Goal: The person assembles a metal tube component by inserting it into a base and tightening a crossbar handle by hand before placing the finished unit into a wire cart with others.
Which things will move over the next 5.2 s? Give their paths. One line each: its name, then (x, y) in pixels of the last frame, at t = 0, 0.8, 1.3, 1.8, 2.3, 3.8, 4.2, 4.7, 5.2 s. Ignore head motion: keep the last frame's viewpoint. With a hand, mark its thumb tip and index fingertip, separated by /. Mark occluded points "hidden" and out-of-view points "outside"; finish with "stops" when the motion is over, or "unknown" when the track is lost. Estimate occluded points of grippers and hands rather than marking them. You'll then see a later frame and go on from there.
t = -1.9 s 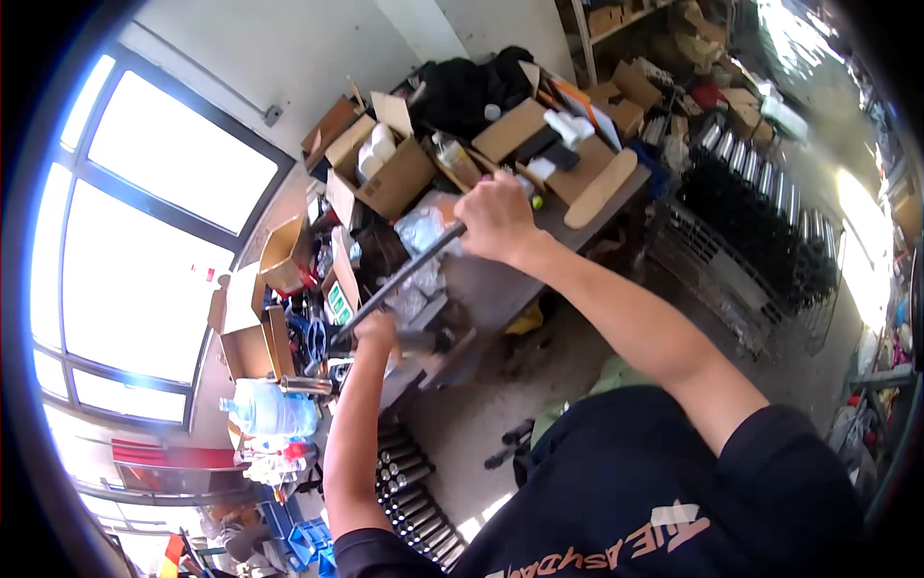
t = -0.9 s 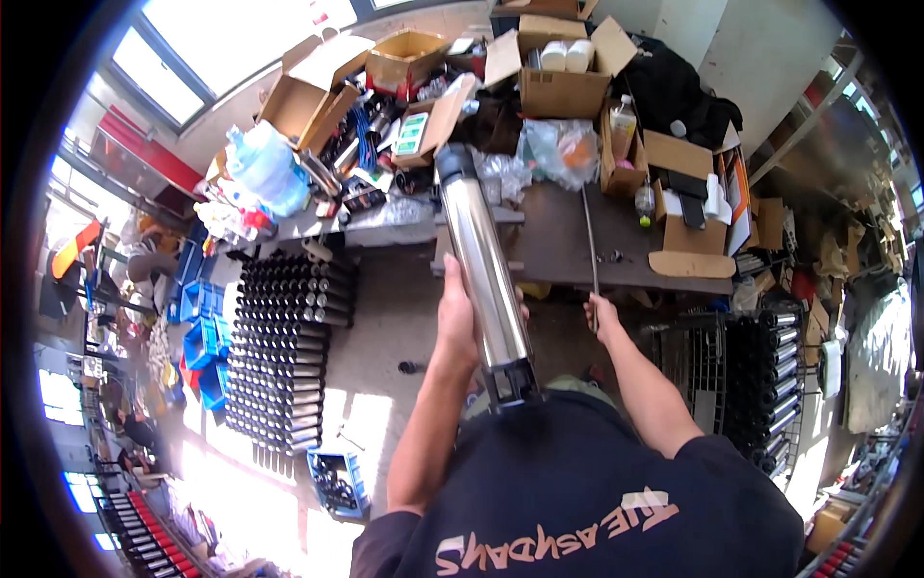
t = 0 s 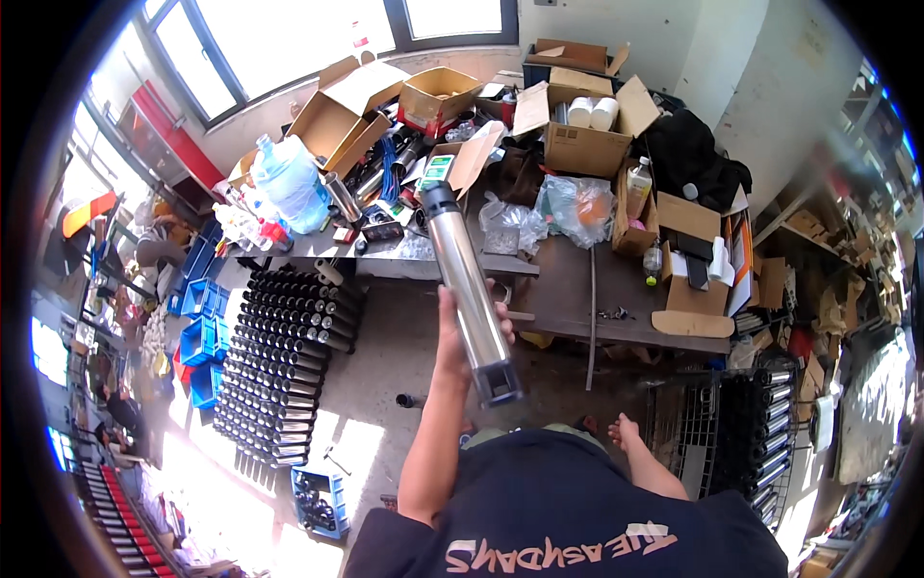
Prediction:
steel tube with black end caps: (469, 289) (445, 295) (455, 294) (453, 311) (464, 312) (501, 290) (694, 415) (767, 499) hidden
left hand: (436, 289)/(495, 292) (413, 296)/(472, 280) (411, 298)/(469, 297) (421, 308)/(471, 288) (425, 295)/(482, 297) (470, 287)/(503, 296) (647, 382)/(636, 386) (602, 424)/(593, 422) (440, 450)/(428, 455)
right hand: (620, 412)/(613, 421) (601, 413)/(601, 421) (602, 412)/(603, 419) (608, 424)/(610, 430) (600, 380)/(606, 373) (571, 385)/(580, 365) (663, 439)/(656, 431) (760, 498)/(758, 512) (707, 461)/(719, 464)

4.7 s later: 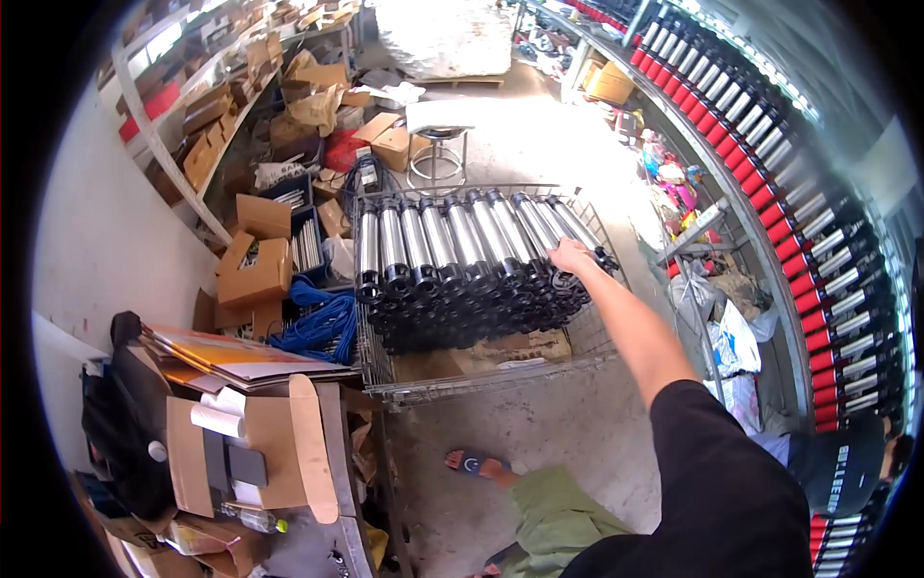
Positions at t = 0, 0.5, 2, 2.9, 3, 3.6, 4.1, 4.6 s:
long dark metal rod: hidden hidden outside outside outside (482, 459) (484, 421) (468, 452)
left hand: outside/(477, 576) outside unknown
right hand: (548, 251)/(565, 246) (497, 379)/(500, 355) (471, 532)/(486, 519) (354, 560)/(367, 542) (348, 560)/(367, 542) (581, 467)/(599, 466) (560, 475)/(576, 481) (556, 482)/(573, 484)

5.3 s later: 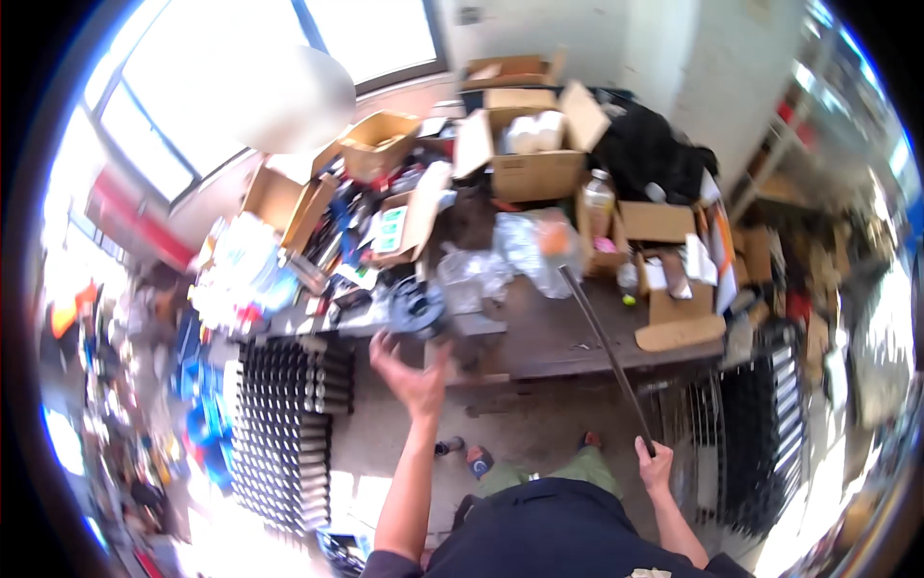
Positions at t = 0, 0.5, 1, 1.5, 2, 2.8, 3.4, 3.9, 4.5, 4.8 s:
long dark metal rod: (612, 361) (412, 429) (351, 388) (367, 361) (498, 241) (438, 286) (408, 305) (382, 341) (525, 422) (516, 388)
steel tube with black end caps: (429, 321) (438, 310) (451, 312) (482, 276) (424, 331) (424, 331) (424, 331) (428, 323) (381, 423) (390, 407)
left hand: (443, 343)/(384, 331) (456, 305)/(425, 293) (455, 304)/(423, 290) (543, 257)/(500, 254) (435, 392)/(444, 414) (331, 286)/(314, 290) (335, 283)/(327, 297) (412, 295)/(441, 305) (362, 417)/(436, 361) (358, 392)/(411, 364)
right hand: (639, 439)/(644, 456) (650, 407)/(663, 409) (566, 470)/(541, 436) (375, 451)/(365, 445) (460, 141)/(460, 145) (569, 257)/(590, 276) (581, 257)/(601, 275) (591, 287)/(604, 300) (605, 422)/(603, 450) (578, 398)/(583, 421)

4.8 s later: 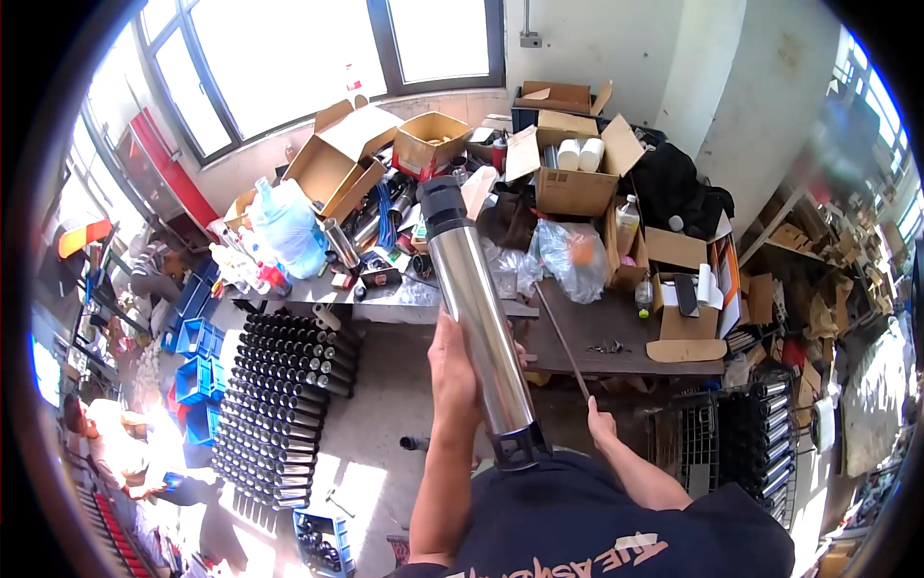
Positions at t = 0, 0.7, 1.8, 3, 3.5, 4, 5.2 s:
long dark metal rod: (564, 344) (549, 357) (549, 357) (549, 357) (551, 351) (575, 338) (601, 323)
steel tube with black end caps: (479, 321) (473, 348) (450, 349) (447, 345) (470, 350) (482, 374) (476, 327)
left hand: (439, 315)/(485, 303) (437, 326)/(486, 314) (416, 334)/(467, 333) (412, 324)/(462, 323) (439, 326)/(487, 327) (470, 361)/(500, 361) (506, 393)/(455, 329)
right hand: (591, 396)/(591, 421) (594, 401)/(582, 413) (603, 436)/(599, 449) (590, 442)/(594, 450) (564, 392)/(574, 383) (585, 405)/(590, 423) (615, 437)/(618, 455)

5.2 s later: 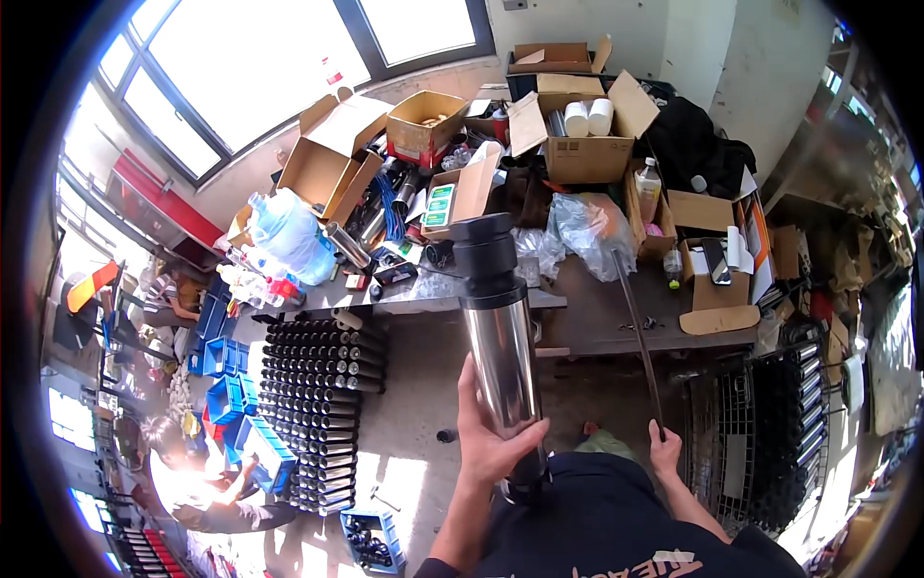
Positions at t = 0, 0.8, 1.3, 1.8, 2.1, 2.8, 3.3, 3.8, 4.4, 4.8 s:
long dark metal rod: (644, 347) (654, 364) (631, 314) (604, 241) (585, 231) (595, 212) (606, 239) (652, 352) (596, 351) (594, 361)
steel tube with black end caps: (502, 354) (498, 348) (509, 303) (510, 284) (507, 295) (515, 290) (515, 273) (534, 352) (523, 352) (518, 356)
left hand: (542, 418)/(479, 353) (491, 324)/(524, 333) (500, 275)/(526, 290) (498, 261)/(518, 276) (498, 276)/(515, 275) (495, 267)/(514, 267) (493, 255)/(512, 258) (520, 362)/(548, 333) (490, 342)/(530, 334) (487, 338)/(525, 333)
right hand: (653, 422)/(657, 439) (660, 434)/(668, 450) (699, 355)/(718, 360) (678, 238)/(679, 251) (671, 235)/(671, 245) (667, 239)/(665, 252) (652, 229)/(651, 235) (685, 401)/(679, 422) (605, 367)/(602, 371) (625, 405)/(626, 412)

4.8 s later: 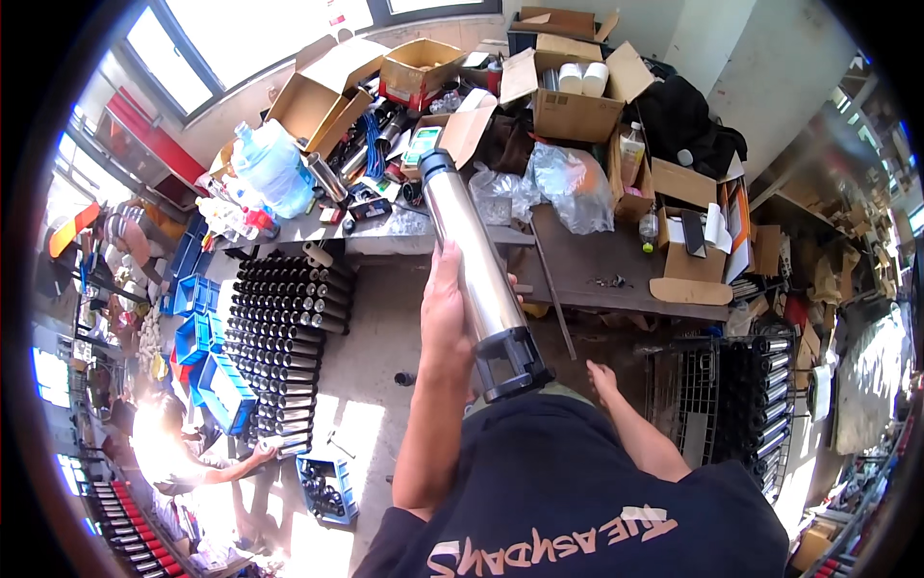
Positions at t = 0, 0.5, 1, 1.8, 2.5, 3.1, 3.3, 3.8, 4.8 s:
long dark metal rod: (553, 289) (553, 289) (553, 289) (553, 289) (553, 289) (553, 289) (553, 289) (553, 289) (585, 258)
steel tube with black end caps: (475, 267) (485, 268) (471, 268) (476, 268) (455, 261) (447, 261) (464, 268) (471, 266) (486, 304)
left hand: (444, 243)/(484, 246) (452, 252)/(500, 235) (443, 252)/(486, 253) (437, 280)/(505, 243) (418, 238)/(476, 245) (414, 249)/(480, 240) (431, 248)/(484, 257) (440, 241)/(496, 256) (465, 290)/(505, 302)
right hand: (587, 362)/(587, 370) (581, 383)/(589, 385) (589, 396)/(596, 398) (588, 386)/(592, 390) (589, 395)/(594, 399) (591, 386)/(594, 391) (596, 390)/(599, 395) (587, 381)/(590, 386) (593, 345)/(598, 364)

